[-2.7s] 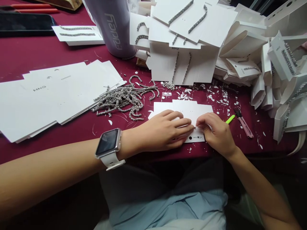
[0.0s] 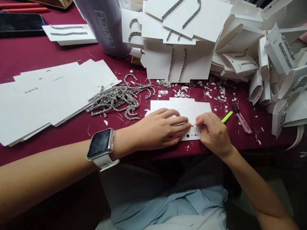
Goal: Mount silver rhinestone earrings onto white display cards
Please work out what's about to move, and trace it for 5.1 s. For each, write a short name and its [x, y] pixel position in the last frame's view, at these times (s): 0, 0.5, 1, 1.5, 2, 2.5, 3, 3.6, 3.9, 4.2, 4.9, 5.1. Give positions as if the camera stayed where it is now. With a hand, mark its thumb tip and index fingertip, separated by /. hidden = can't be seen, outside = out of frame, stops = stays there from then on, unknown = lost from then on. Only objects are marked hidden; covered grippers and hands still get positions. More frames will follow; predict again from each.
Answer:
left hand: [180, 137]/[191, 127] [181, 137]/[191, 128] [181, 136]/[191, 128] [181, 135]/[190, 127] [181, 136]/[191, 127] [182, 135]/[190, 128] [196, 121]/[188, 124] [197, 125]/[189, 128] stops
right hand: [207, 125]/[199, 129] [206, 124]/[199, 129] [206, 126]/[199, 130] [205, 125]/[198, 130] [205, 124]/[198, 131] [196, 127]/[195, 127] [193, 122]/[192, 130] [194, 123]/[195, 134] [193, 123]/[193, 133] [193, 124]/[194, 133] stops

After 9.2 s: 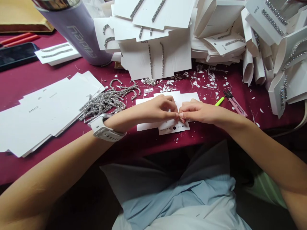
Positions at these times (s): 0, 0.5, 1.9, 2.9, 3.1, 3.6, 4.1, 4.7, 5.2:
pink thread snips with black blades: [235, 103] [235, 103] [235, 103] [235, 103] [235, 103] [234, 103] [240, 101] [200, 120] [195, 117]
left hand: [180, 117]/[177, 121] [179, 117]/[177, 121] [179, 116]/[177, 121] [176, 109]/[174, 114] [176, 109]/[174, 114] [177, 122]/[183, 120] [173, 126]/[181, 113] [168, 127]/[179, 113] [177, 125]/[179, 115]
right hand: [181, 117]/[184, 126] [180, 116]/[185, 126] [179, 115]/[185, 125] [179, 118]/[178, 117] [179, 118]/[180, 117] [229, 108]/[233, 100] [249, 101]/[244, 99] [197, 112]/[203, 121] [198, 109]/[200, 117]

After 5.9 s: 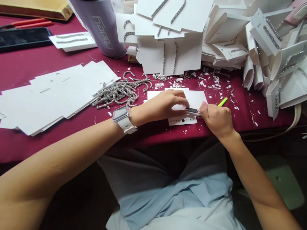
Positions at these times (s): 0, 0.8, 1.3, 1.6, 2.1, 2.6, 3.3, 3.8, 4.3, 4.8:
pink thread snips with black blades: [199, 112] [199, 113] [198, 113] [199, 113] [199, 112] [198, 113] [199, 113] [207, 106] stops
left hand: [187, 113]/[188, 110] [187, 113]/[188, 110] [188, 113]/[188, 110] [188, 113]/[188, 110] [188, 112]/[189, 110] [189, 112]/[188, 110] [188, 113]/[189, 111] [189, 111]/[189, 106] [182, 108]/[186, 104] [182, 111]/[186, 109]
right hand: [202, 103]/[203, 115] [201, 104]/[201, 114] [201, 104]/[201, 112] [201, 104]/[200, 112] [202, 103]/[201, 112] [202, 103]/[201, 113] [202, 102]/[201, 113] [214, 98]/[205, 108] [213, 96]/[206, 106] [212, 96]/[206, 107]

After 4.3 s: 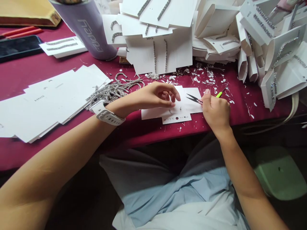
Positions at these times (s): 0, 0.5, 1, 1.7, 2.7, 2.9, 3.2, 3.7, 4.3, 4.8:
pink thread snips with black blades: [201, 102] [200, 103] [182, 116] [178, 115] stops
left hand: [175, 106]/[178, 102] [175, 108]/[179, 106] [172, 106]/[179, 101] [168, 114]/[174, 109] [168, 110]/[168, 111] [168, 111]/[168, 111] [169, 110]/[170, 111] stops
right hand: [206, 92]/[200, 102] [205, 91]/[201, 103] [179, 119]/[184, 117] [178, 120]/[179, 112] [180, 120]/[178, 112] [180, 119]/[178, 111] [181, 118]/[178, 112] stops

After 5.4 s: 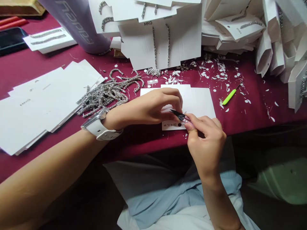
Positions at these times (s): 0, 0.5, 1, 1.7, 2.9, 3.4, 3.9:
pink thread snips with black blades: [186, 119] [186, 120] [208, 119] [259, 106] [253, 106] stops
left hand: [179, 117]/[180, 116] [180, 118]/[179, 116] [175, 120]/[183, 105] [177, 106]/[182, 105] [168, 115]/[177, 105] [170, 109]/[172, 110] [171, 106]/[168, 114]
right hand: [191, 123]/[184, 115] [192, 123]/[183, 116] [205, 122]/[203, 113] [249, 104]/[256, 97] [200, 119]/[191, 108] [199, 125]/[190, 114] [197, 126]/[190, 114]

